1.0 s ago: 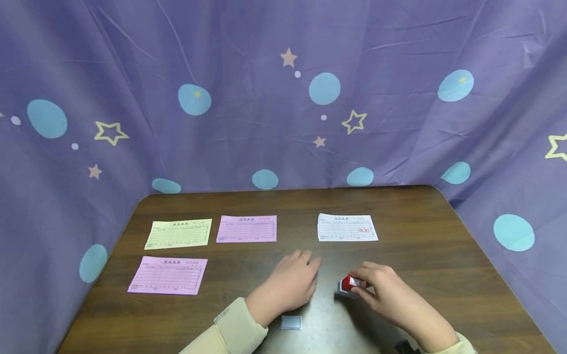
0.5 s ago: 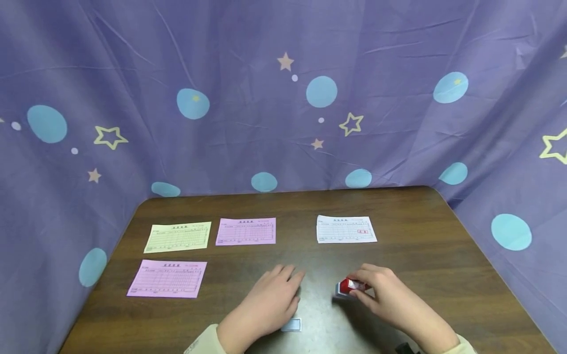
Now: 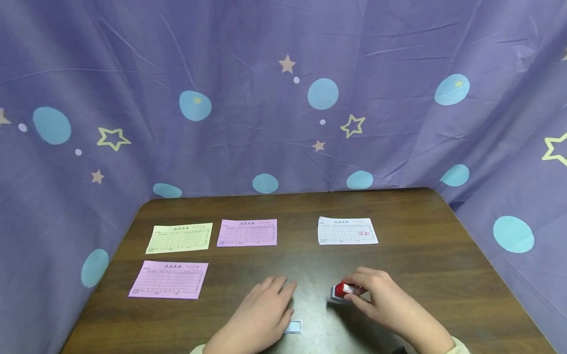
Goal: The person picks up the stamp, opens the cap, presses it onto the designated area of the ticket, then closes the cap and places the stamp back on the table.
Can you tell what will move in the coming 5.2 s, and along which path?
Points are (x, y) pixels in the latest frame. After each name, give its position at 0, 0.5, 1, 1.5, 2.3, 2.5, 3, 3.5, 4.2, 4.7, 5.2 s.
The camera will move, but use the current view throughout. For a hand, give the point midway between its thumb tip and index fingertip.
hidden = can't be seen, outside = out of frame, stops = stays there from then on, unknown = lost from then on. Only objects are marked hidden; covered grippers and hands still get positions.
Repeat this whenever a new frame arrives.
left hand: (287, 295) (281, 303) (276, 307) (274, 306) (263, 294) (260, 290) (249, 276) (239, 263) (233, 253) stops

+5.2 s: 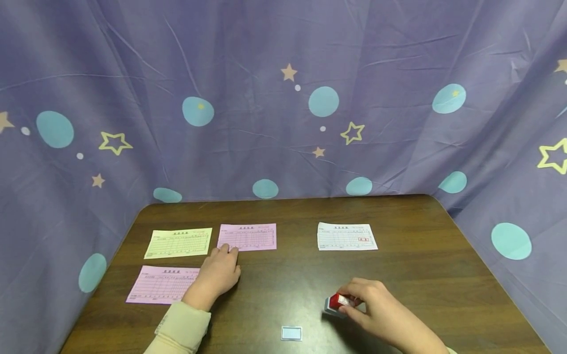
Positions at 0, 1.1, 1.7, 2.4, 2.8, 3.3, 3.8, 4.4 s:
red stamp: (338, 303) (338, 300) (338, 299) (340, 296) (339, 295) (333, 293) (321, 290) (317, 290)
pink ticket: (247, 237) (264, 251) (267, 255) (278, 270) (280, 276) (287, 284) (292, 289) (294, 291)
left hand: (231, 258) (247, 276) (251, 280) (258, 296) (261, 304) (270, 313) (273, 319) (274, 322)
right hand: (331, 305) (330, 301) (332, 300) (332, 296) (330, 296) (323, 294) (312, 290) (307, 292)

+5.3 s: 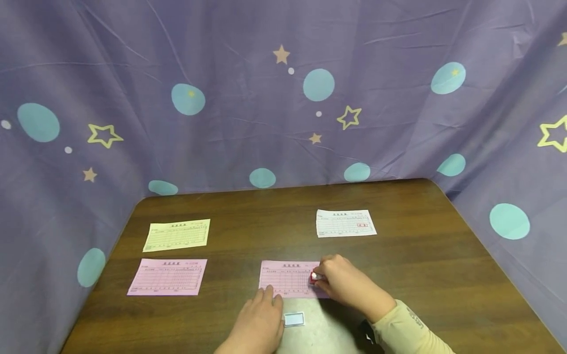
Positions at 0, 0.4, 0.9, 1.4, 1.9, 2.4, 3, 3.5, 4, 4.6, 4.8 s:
red stamp: (315, 279) (316, 279) (315, 279) (330, 264) (357, 258) (361, 272) (366, 279) (373, 283) (378, 287) (383, 289) (384, 289)
pink ticket: (293, 279) (293, 279) (293, 279) (296, 276) (309, 273) (323, 272) (341, 269) (350, 264) (355, 261) (358, 260) (359, 258)
left hand: (275, 310) (273, 311) (271, 312) (274, 310) (282, 303) (297, 304) (315, 298) (324, 291) (331, 290) (334, 288) (335, 286)
right hand: (309, 283) (310, 283) (308, 283) (322, 265) (349, 259) (355, 272) (361, 279) (365, 280) (370, 287) (374, 290) (375, 291)

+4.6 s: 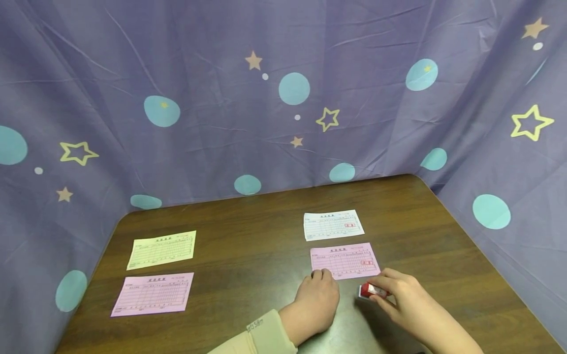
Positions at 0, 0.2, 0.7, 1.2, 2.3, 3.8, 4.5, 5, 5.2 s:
red stamp: (369, 290) (370, 290) (372, 288) (366, 287) (341, 294) (335, 295) stops
left hand: (323, 292) (323, 290) (326, 287) (322, 295) (278, 310) (252, 306) (214, 293) (174, 297) (161, 298)
right hand: (360, 292) (361, 292) (364, 288) (358, 287) (333, 292) stops

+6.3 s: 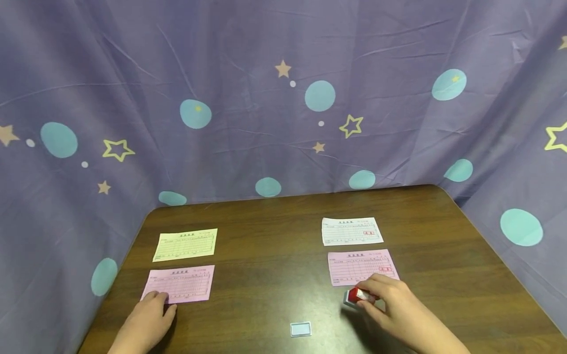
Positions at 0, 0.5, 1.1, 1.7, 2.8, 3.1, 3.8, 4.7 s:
pink ticket: (179, 284) (194, 284) (206, 283) (219, 281) (233, 283) (237, 283) (249, 284) (267, 286)
left hand: (165, 303) (180, 306) (193, 308) (208, 308) (221, 308) (226, 308) (237, 309) (256, 312)
right hand: (350, 299) (351, 298) (351, 298) (351, 297) (350, 298) (349, 297) (347, 289) (338, 286)

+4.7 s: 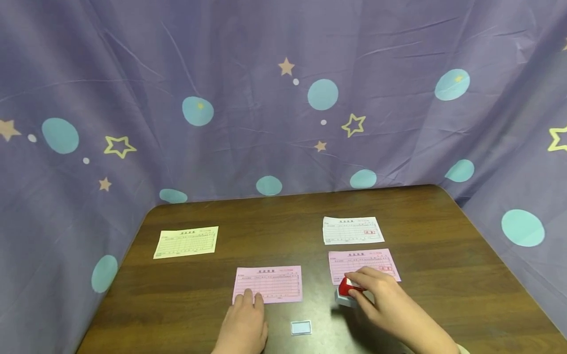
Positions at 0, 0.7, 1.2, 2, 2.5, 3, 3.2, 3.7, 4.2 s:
red stamp: (347, 290) (332, 292) (323, 285) (309, 280) (306, 281) stops
pink ticket: (268, 284) (278, 286) (281, 284) (286, 285) stops
left hand: (257, 310) (266, 310) (268, 312) (272, 314) stops
right hand: (340, 286) (323, 285) (315, 277) (300, 279) (298, 281) stops

